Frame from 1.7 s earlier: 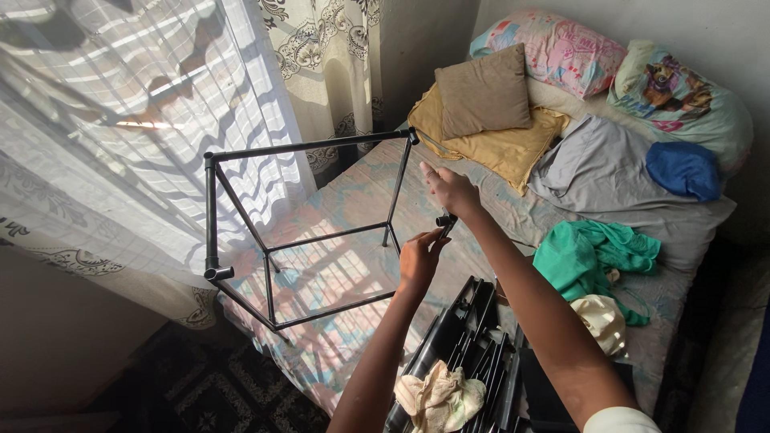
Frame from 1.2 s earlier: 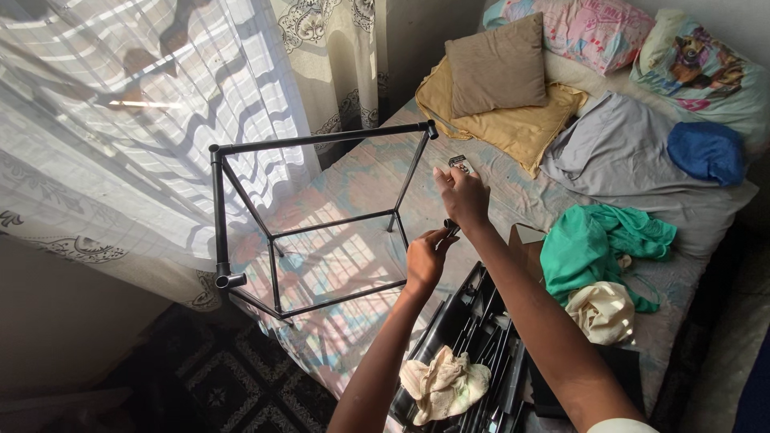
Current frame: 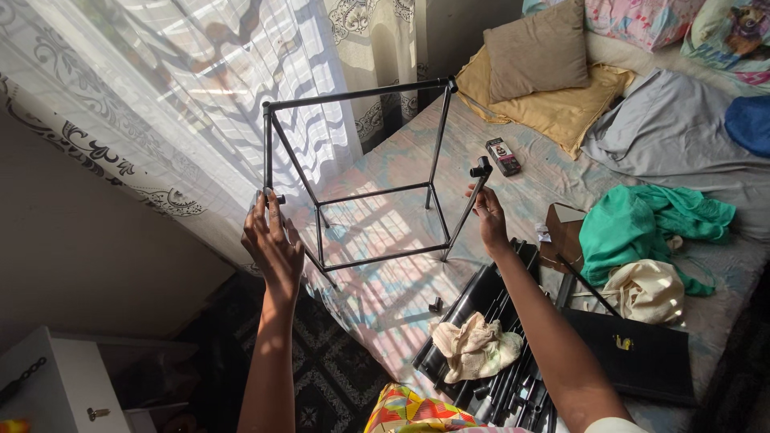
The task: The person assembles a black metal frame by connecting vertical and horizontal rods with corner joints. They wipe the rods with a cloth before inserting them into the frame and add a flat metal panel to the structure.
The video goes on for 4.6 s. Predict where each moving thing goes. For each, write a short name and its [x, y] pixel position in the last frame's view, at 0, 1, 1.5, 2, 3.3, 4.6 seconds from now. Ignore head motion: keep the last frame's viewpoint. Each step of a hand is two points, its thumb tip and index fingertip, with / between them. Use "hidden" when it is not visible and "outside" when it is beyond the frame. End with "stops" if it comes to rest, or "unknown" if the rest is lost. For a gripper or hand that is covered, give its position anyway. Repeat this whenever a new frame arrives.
black metal rod frame: [371, 186] [371, 169] stops
cream wiping cloth: [476, 348] [476, 348] [476, 348] [476, 348] [476, 348] [423, 356]
short black metal rod: hidden hidden hidden hidden [441, 340] [403, 323]
left hand: [286, 222]/[269, 192] [406, 397]/[396, 374] [414, 392]/[410, 382] [401, 389]/[397, 386] [445, 360]/[437, 353] [419, 332]/[434, 326]
right hand: [478, 197]/[472, 189] [558, 352]/[555, 345] [494, 371]/[498, 369] [480, 362]/[498, 357] [448, 379]/[444, 370] [429, 352]/[424, 347]

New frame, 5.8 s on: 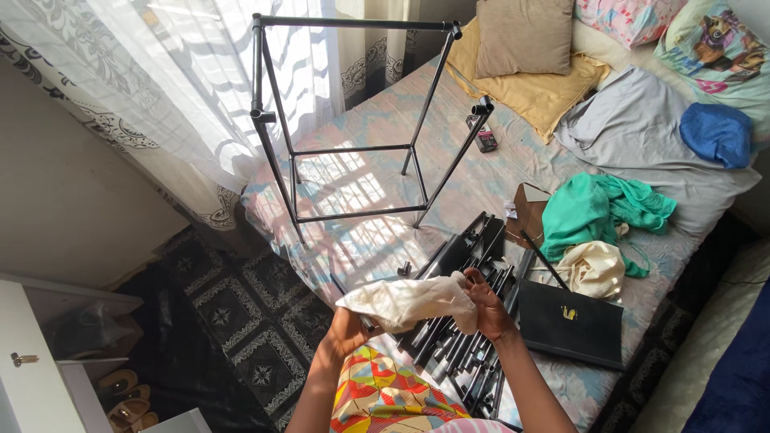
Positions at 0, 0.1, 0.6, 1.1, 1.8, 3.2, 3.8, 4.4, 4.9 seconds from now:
cream wiping cloth: [409, 301] [417, 296] [423, 300] [424, 288] [429, 275] [428, 295] [445, 269] [418, 315] [405, 354]
short black metal rod: [354, 310] [352, 311] [377, 288] [347, 277] [361, 280] [435, 295] [427, 301] [414, 294] [376, 307]
left hand: [358, 291]/[379, 293] [355, 298]/[372, 299] [388, 303]/[387, 299] [362, 278]/[357, 276] [377, 289]/[383, 282] [439, 320]/[444, 296] [424, 325]/[416, 327] [414, 288]/[418, 268] [350, 251]/[374, 248]
right hand: [469, 293]/[466, 274] [470, 292]/[466, 266] [453, 285]/[451, 275] [477, 274]/[469, 259] [479, 257]/[484, 248] [459, 281]/[428, 291] [451, 265]/[439, 263] [416, 309]/[408, 312] [400, 340]/[393, 347]

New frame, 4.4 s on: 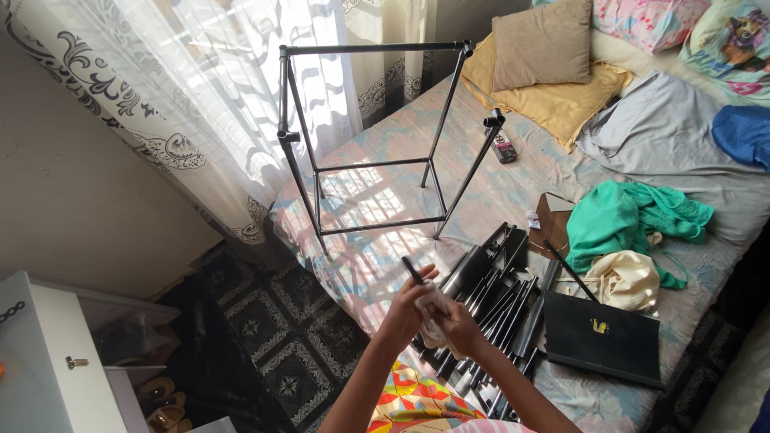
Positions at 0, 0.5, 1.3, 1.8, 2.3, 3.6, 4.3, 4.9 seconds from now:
cream wiping cloth: [433, 318] [419, 358] [436, 341] [462, 348] stops
short black metal rod: [430, 296] [392, 309] [375, 290] [408, 301] [492, 149] [476, 121] [474, 126] [480, 130]
left hand: [428, 288]/[433, 271] [368, 255]/[390, 252] [342, 249]/[353, 238] [396, 249]/[402, 243] [435, 159]/[435, 156] [458, 85]/[464, 73] [453, 86]/[460, 71] [487, 108]/[497, 125]
right hand: [431, 311]/[425, 315] [416, 341]/[409, 348] [434, 334]/[436, 332] [434, 296]/[422, 302] [495, 146]/[491, 145] [480, 117]/[484, 118] [475, 118]/[480, 120] [518, 145]/[490, 163]

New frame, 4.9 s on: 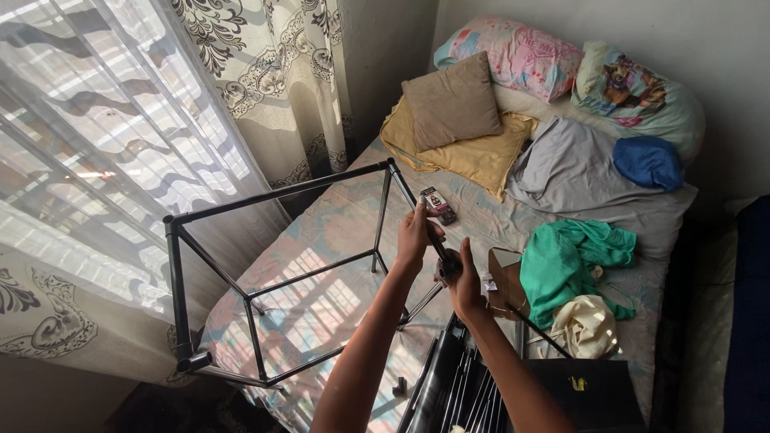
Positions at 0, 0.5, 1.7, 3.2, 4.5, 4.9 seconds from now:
black metal rod frame: [307, 279] [308, 281] [309, 284] [312, 258] stops
short black metal rod: [419, 213] [416, 215] [416, 219] [411, 178] stops
left hand: [422, 201]/[437, 215] [417, 202]/[429, 219] [391, 156]/[387, 171] [417, 428]/[394, 399] outside outside
right hand: [467, 242]/[441, 266] [459, 252]/[440, 269] [448, 233]/[430, 234] outside outside outside/[430, 427]

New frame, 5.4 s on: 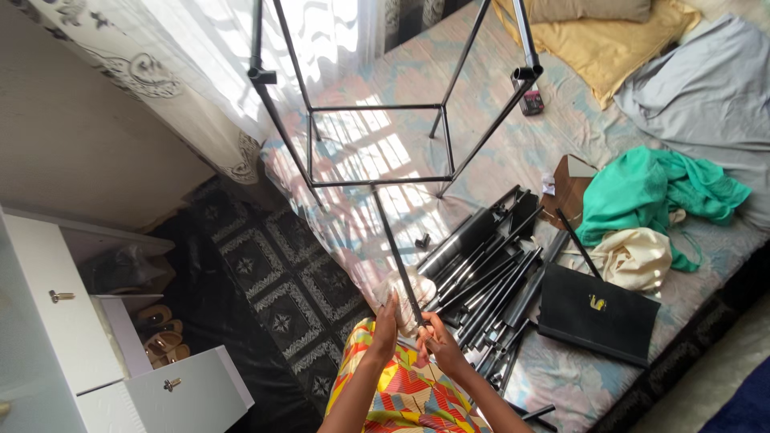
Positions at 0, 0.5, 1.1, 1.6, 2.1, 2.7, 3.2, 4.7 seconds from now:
cream wiping cloth: [411, 301] [399, 298] [349, 256] [336, 244] [398, 274] [431, 346] [437, 306] [442, 311]
long black metal rod: [399, 265] [386, 271] [376, 293] [381, 306] [395, 273] [517, 276] [562, 297] [420, 132]
left hand: [393, 294]/[403, 291] [392, 284]/[403, 287] [330, 224]/[354, 236] [335, 223]/[353, 228] [398, 252]/[408, 257] [441, 330]/[442, 328] [443, 295]/[442, 285] [317, 125]/[325, 117]
right hand: [422, 329]/[417, 321] [414, 329]/[405, 343] [431, 355]/[421, 373] [424, 353]/[415, 367] [413, 306]/[406, 308] [561, 243]/[556, 247] [606, 292]/[595, 291] [483, 141]/[479, 135]

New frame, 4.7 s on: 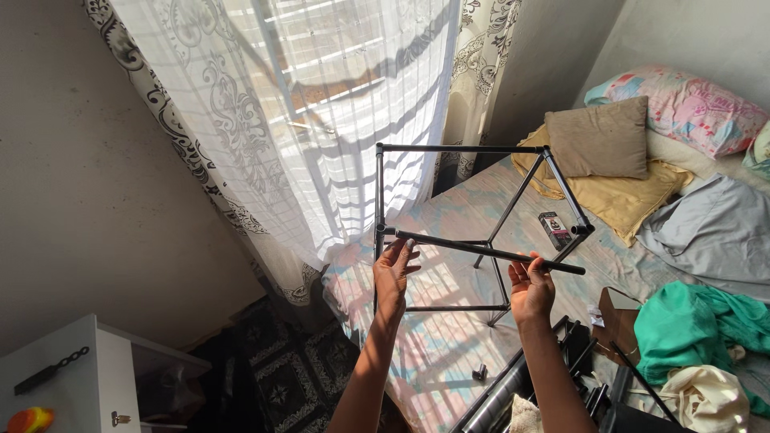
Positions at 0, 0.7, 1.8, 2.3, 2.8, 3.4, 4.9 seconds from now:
black metal rod frame: [463, 229] [463, 229] [456, 229] [459, 234] [459, 233] [444, 246] [444, 242]
short black metal rod: [564, 189] [564, 189] [561, 190] [567, 198] [564, 196] [560, 228] [560, 224]
long black metal rod: [488, 251] [484, 244] [475, 242] [474, 247] [475, 247] [447, 250] [442, 245]
left hand: [410, 244]/[411, 237] [406, 257]/[367, 248] [387, 255]/[356, 229] [370, 254]/[353, 230] [369, 248]/[363, 232] [474, 259]/[500, 250] [468, 252]/[496, 249]
right hand: [540, 260]/[533, 255] [540, 247]/[535, 238] [526, 242]/[522, 240] [517, 247]/[516, 242] [501, 246]/[508, 245] [485, 268]/[474, 261] [570, 268]/[554, 268]

